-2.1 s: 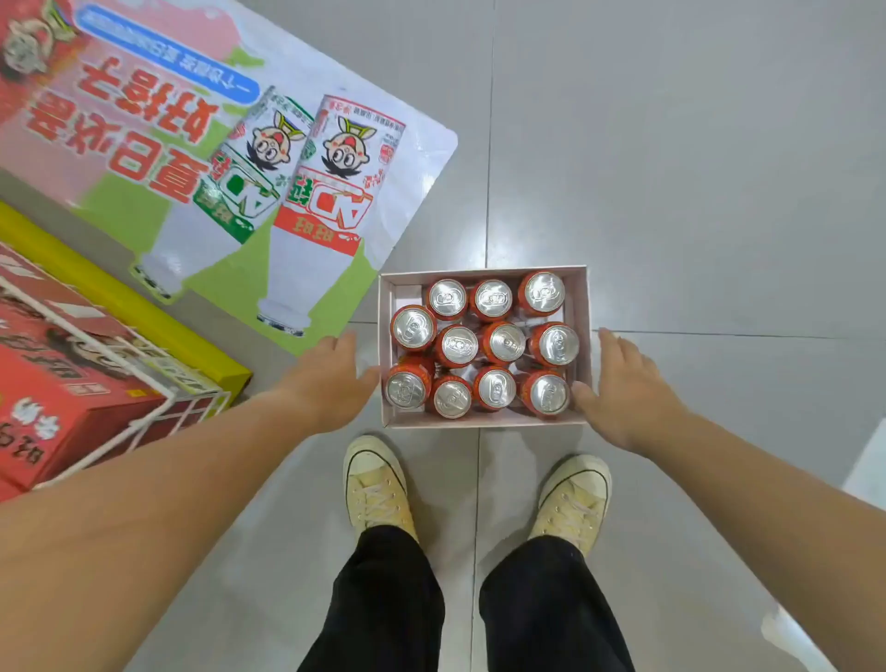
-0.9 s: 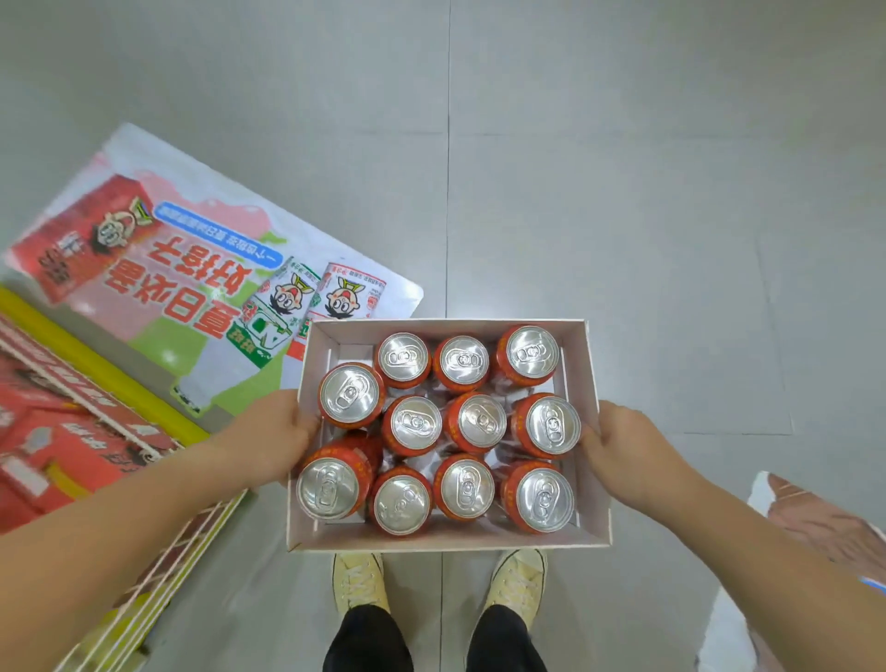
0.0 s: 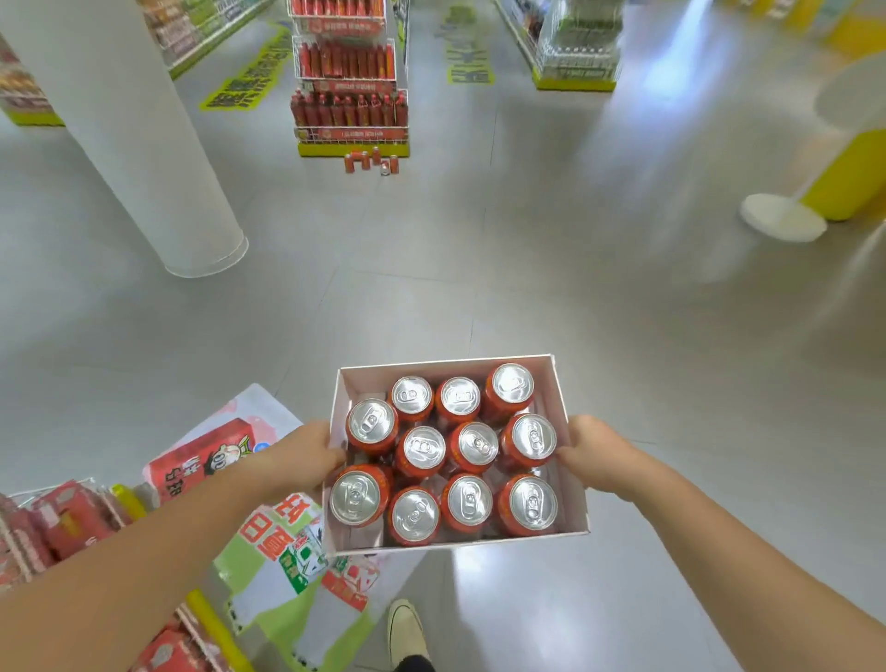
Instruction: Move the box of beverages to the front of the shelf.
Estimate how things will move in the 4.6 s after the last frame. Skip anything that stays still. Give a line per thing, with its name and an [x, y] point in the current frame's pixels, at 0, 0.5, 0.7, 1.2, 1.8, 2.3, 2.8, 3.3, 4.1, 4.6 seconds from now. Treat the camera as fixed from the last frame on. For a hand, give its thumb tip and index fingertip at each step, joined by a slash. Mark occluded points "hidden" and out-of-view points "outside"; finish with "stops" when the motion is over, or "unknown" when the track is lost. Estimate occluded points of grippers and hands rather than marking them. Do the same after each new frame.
white cardboard box: [453, 454] [398, 274] [394, 220] [365, 129] [328, 60] [306, 37] [283, 24] [285, 37] [309, 131] [314, 147]
red beverage can: [372, 425] [343, 271] [343, 223] [328, 139] [297, 71] [280, 50] [263, 36] [270, 50] [299, 139] [304, 155]
red beverage can: [530, 441] [448, 259] [436, 204] [394, 117] [351, 52] [325, 29] [300, 20] [300, 36] [322, 131] [327, 148]
red beverage can: [360, 496] [333, 286] [338, 228] [324, 131] [296, 60] [280, 35] [260, 18] [264, 29] [293, 122] [299, 139]
red beverage can: [509, 389] [439, 244] [428, 197] [390, 116] [347, 53] [321, 31] [299, 23] [302, 39] [325, 133] [329, 149]
red beverage can: [422, 450] [377, 272] [375, 219] [350, 129] [317, 62] [297, 39] [275, 24] [279, 37] [305, 130] [310, 146]
red beverage can: [473, 446] [413, 272] [406, 219] [374, 130] [335, 62] [312, 39] [289, 27] [291, 41] [314, 134] [319, 150]
red beverage can: [411, 399] [372, 253] [368, 206] [346, 127] [312, 62] [292, 42] [274, 29] [279, 44] [307, 134] [312, 151]
red beverage can: [458, 400] [404, 252] [398, 205] [367, 124] [329, 59] [307, 38] [286, 27] [290, 41] [315, 133] [320, 149]
left hand: [348, 450]/[353, 455] [321, 283]/[330, 284] [324, 231]/[332, 233] [316, 138]/[322, 138] [290, 71]/[293, 73] [279, 49]/[280, 52] [256, 34]/[258, 34] [264, 46]/[265, 47] [293, 139]/[295, 140] [299, 156]/[301, 156]
right hand: [565, 452]/[560, 459] [475, 286]/[467, 285] [459, 235]/[451, 233] [416, 144]/[413, 148] [369, 76]/[365, 79] [336, 46]/[334, 50] [316, 41]/[312, 40] [311, 51]/[311, 54] [333, 142]/[332, 144] [335, 157]/[336, 159]

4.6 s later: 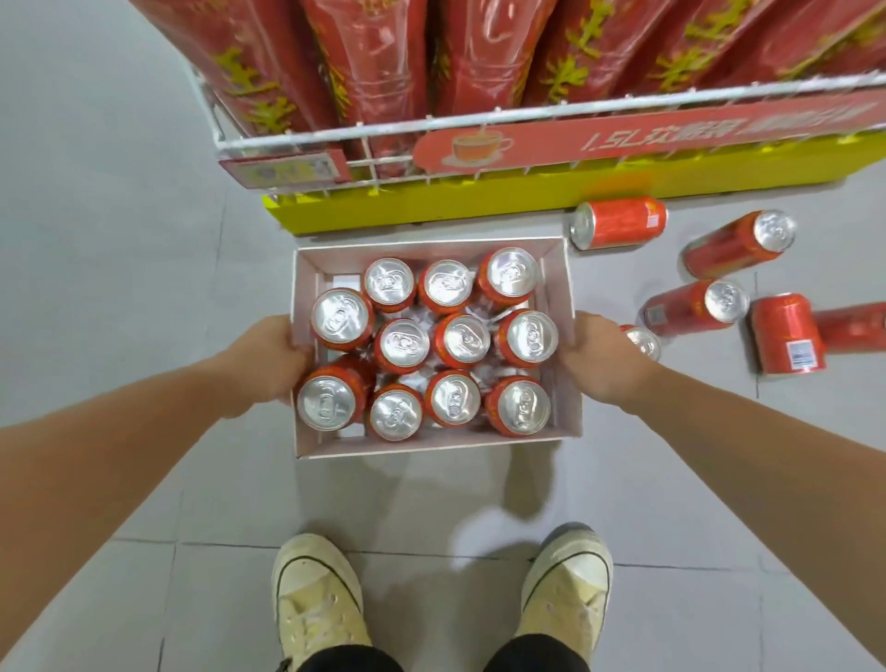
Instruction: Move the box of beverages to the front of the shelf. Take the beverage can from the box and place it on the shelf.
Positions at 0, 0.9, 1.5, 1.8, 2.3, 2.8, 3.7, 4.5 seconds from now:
red beverage can: [342, 320] [343, 316] [311, 266] [329, 174] hidden hidden hidden hidden
red beverage can: [527, 338] [526, 333] [541, 301] [625, 149] hidden hidden hidden hidden
left hand: [323, 353]/[331, 354] [349, 351]/[350, 271] [326, 260]/[310, 212] [329, 68]/[333, 50] unknown
right hand: [552, 346]/[553, 346] [517, 365]/[521, 302] [545, 320]/[552, 279] [658, 102]/[641, 60] unknown

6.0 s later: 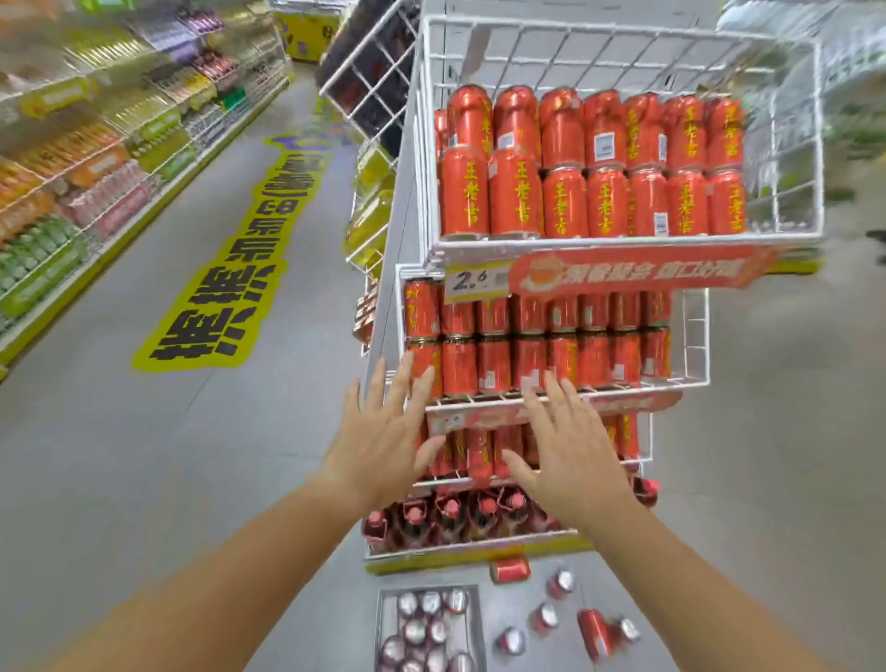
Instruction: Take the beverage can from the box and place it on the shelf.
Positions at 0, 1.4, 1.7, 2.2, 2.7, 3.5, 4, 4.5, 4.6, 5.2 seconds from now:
red beverage can: [393, 650] [393, 659] [395, 649] [415, 614] [443, 535] [546, 140] [594, 129] [584, 175] [581, 182] [568, 195]
red beverage can: [455, 601] [456, 606] [454, 609] [456, 608] [502, 539] [671, 183] [652, 148] [626, 187] [625, 187] [615, 195]
left hand: [441, 431]/[423, 372] outside/[393, 643] [402, 665]/[396, 637] [421, 613]/[415, 594] [445, 530]/[444, 511] [537, 116]/[529, 108] [616, 90]/[580, 81] [610, 147]/[559, 135] [607, 148]/[555, 155] [590, 161]/[538, 167]
right hand: [505, 446]/[527, 385] [446, 621]/[457, 600] [444, 621]/[454, 600] [451, 606]/[452, 591] [493, 526]/[496, 514] [643, 153]/[649, 152] [639, 114]/[655, 105] [617, 157]/[626, 159] [616, 156]/[627, 156] [613, 179]/[622, 162]

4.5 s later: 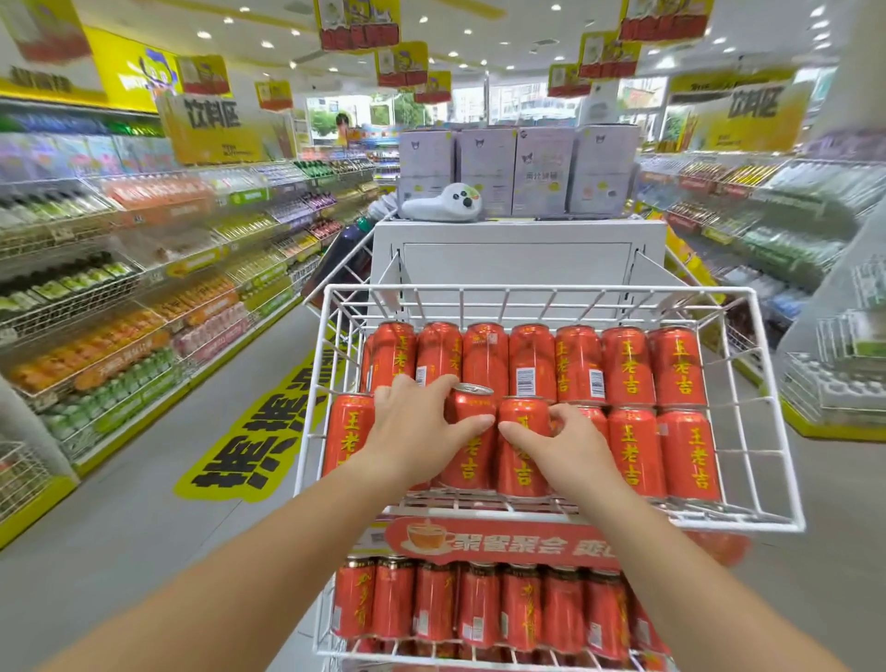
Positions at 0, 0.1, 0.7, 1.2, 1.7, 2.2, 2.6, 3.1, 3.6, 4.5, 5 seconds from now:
red beverage can: [467, 436] [464, 443] [460, 449] stops
left hand: [490, 412]/[457, 383] [487, 413]/[452, 403] [476, 420]/[443, 408] [470, 443]/[443, 382] [386, 600]/[384, 481] outside outside outside outside outside outside
right hand: [503, 419]/[543, 403] [502, 419]/[542, 400] [508, 437]/[535, 408] [500, 447]/[543, 396] [426, 591]/[482, 487] outside outside outside outside outside outside

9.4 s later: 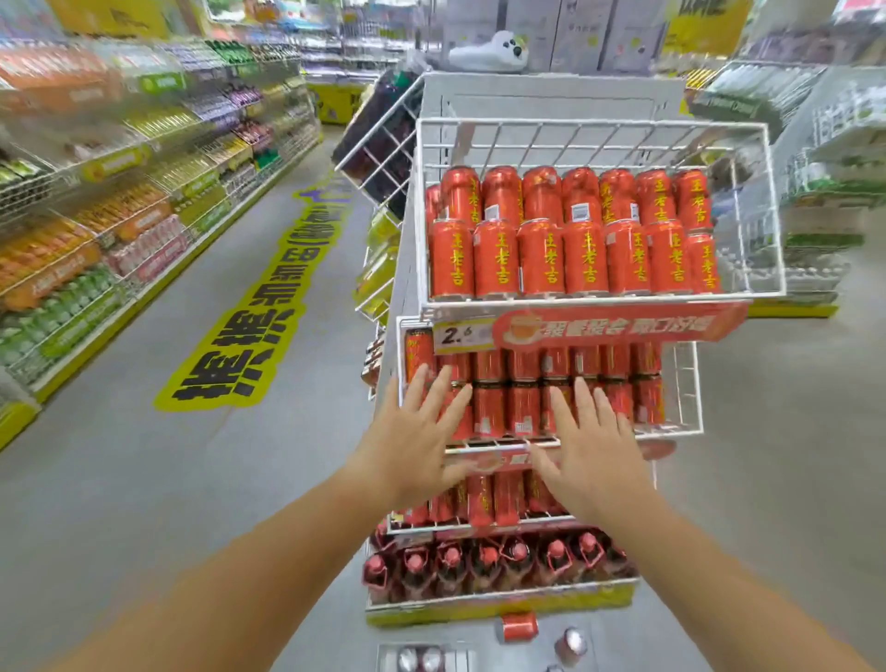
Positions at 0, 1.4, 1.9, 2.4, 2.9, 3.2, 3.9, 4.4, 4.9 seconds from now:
red beverage can: [408, 660] [408, 660] outside [414, 640] [422, 541] [446, 406] [667, 187] [670, 182] [607, 163]
red beverage can: [432, 660] [432, 660] outside [443, 642] [479, 546] [528, 414] [778, 219] [728, 248] [723, 246]
left hand: [482, 459]/[465, 386] outside/[395, 669] outside/[406, 662] [423, 633]/[419, 621] [437, 530]/[435, 515] [474, 384]/[465, 381] [717, 144]/[653, 176] [705, 151]/[666, 175] [634, 132]/[606, 156]
right hand: [530, 437]/[556, 385] outside/[440, 666] outside/[442, 665] [441, 624]/[445, 622] [464, 508]/[471, 518] [505, 370]/[515, 388] [751, 190]/[744, 225] [707, 226]/[712, 236] [702, 226]/[722, 229]

